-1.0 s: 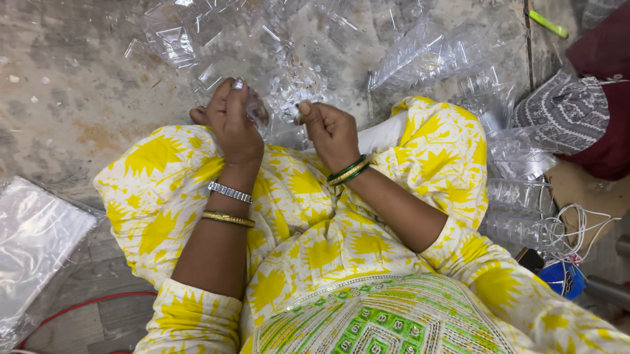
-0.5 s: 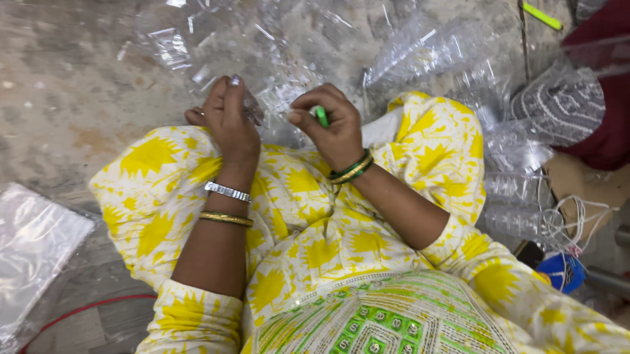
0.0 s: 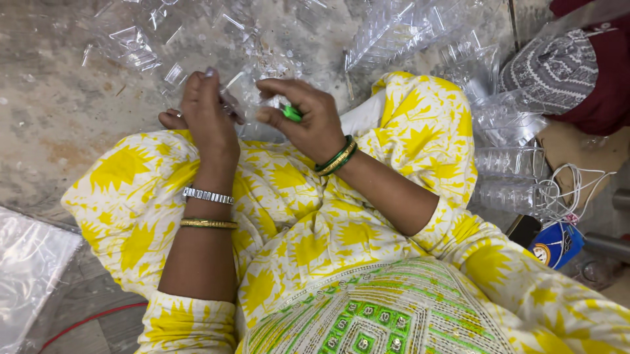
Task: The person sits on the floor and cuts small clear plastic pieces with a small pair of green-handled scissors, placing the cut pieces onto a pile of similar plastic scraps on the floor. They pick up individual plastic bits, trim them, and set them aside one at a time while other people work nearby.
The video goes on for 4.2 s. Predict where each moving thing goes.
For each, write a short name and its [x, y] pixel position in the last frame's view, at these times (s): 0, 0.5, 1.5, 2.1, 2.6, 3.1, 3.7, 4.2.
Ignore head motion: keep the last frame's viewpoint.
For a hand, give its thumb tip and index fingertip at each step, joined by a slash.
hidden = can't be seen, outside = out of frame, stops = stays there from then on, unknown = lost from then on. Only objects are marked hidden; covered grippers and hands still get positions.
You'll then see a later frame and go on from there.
green-handled cutting tool: [290, 113] [318, 40] outside [314, 62] hidden hidden [290, 57] [292, 68]
left hand: [208, 74]/[216, 87] [228, 78]/[215, 76] [241, 77]/[224, 70] [242, 63]/[245, 67] [211, 60]/[217, 58] [219, 65]/[208, 60] [232, 71]/[212, 66] [237, 68]/[226, 63]
right hand: [267, 109]/[265, 88] [319, 42]/[320, 36] [293, 19]/outside [283, 74]/[277, 60] unknown

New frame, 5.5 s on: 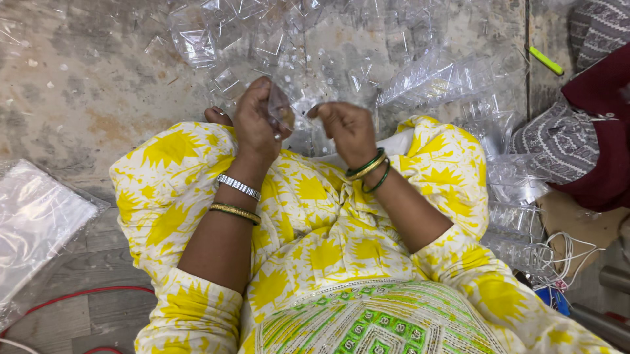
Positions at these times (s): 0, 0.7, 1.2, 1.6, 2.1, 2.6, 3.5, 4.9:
green-handled cutting tool: [313, 113] [347, 102] [314, 117] [343, 107] [340, 95] [313, 123] [305, 138] [358, 83]
small clear plastic piece: [279, 108] [293, 116] [279, 109] [314, 111] [288, 108] [278, 107] hidden hidden
left hand: [263, 85]/[270, 95] [283, 85]/[289, 100] [263, 82]/[266, 99] [275, 83]/[287, 93] [277, 85]/[285, 86] [265, 85]/[272, 79] [250, 84]/[252, 92] [276, 99]/[256, 85]
right hand: [322, 108]/[312, 116] [324, 96]/[329, 94] [322, 112]/[314, 124] [325, 102]/[325, 111] [343, 87]/[330, 88] [319, 120]/[315, 130] [313, 116]/[300, 143] [357, 86]/[359, 76]

